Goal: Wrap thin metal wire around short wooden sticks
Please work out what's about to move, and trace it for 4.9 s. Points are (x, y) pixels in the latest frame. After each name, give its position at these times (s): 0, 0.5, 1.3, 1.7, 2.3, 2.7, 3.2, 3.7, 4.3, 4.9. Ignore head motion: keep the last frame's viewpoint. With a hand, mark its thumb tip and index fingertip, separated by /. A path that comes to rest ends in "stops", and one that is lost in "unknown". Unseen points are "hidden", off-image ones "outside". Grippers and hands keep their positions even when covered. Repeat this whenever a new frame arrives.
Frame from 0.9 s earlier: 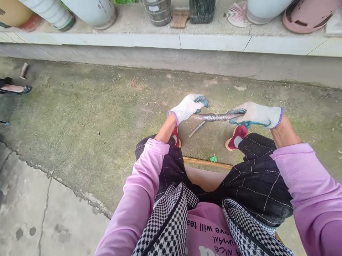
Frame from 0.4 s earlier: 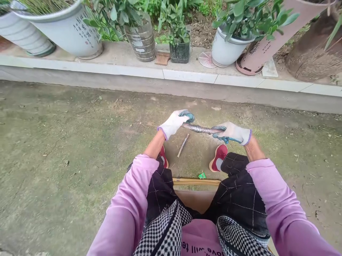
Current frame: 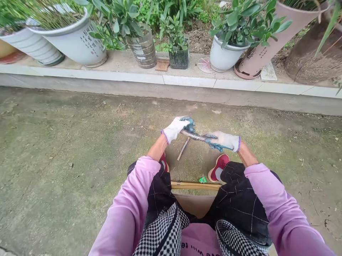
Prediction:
wire-wrapped wooden stick: (199, 137) (196, 125) (202, 133) (206, 118) (212, 109) (194, 140) (202, 135) (206, 110) (198, 138) hidden
left hand: (194, 123)/(191, 124) (190, 114)/(185, 116) (187, 114)/(184, 117) (192, 122)/(192, 123) (204, 134)/(205, 135) (190, 124)/(190, 126) (190, 122)/(189, 124) (201, 132)/(203, 133) (190, 124)/(189, 125) (197, 131)/(199, 133)
right hand: (203, 145)/(209, 144) (205, 133)/(204, 132) (210, 139)/(210, 138) (211, 129)/(210, 129) (216, 119)/(218, 119) (205, 146)/(205, 145) (211, 142)/(210, 140) (208, 121)/(211, 119) (208, 144)/(210, 142) unknown

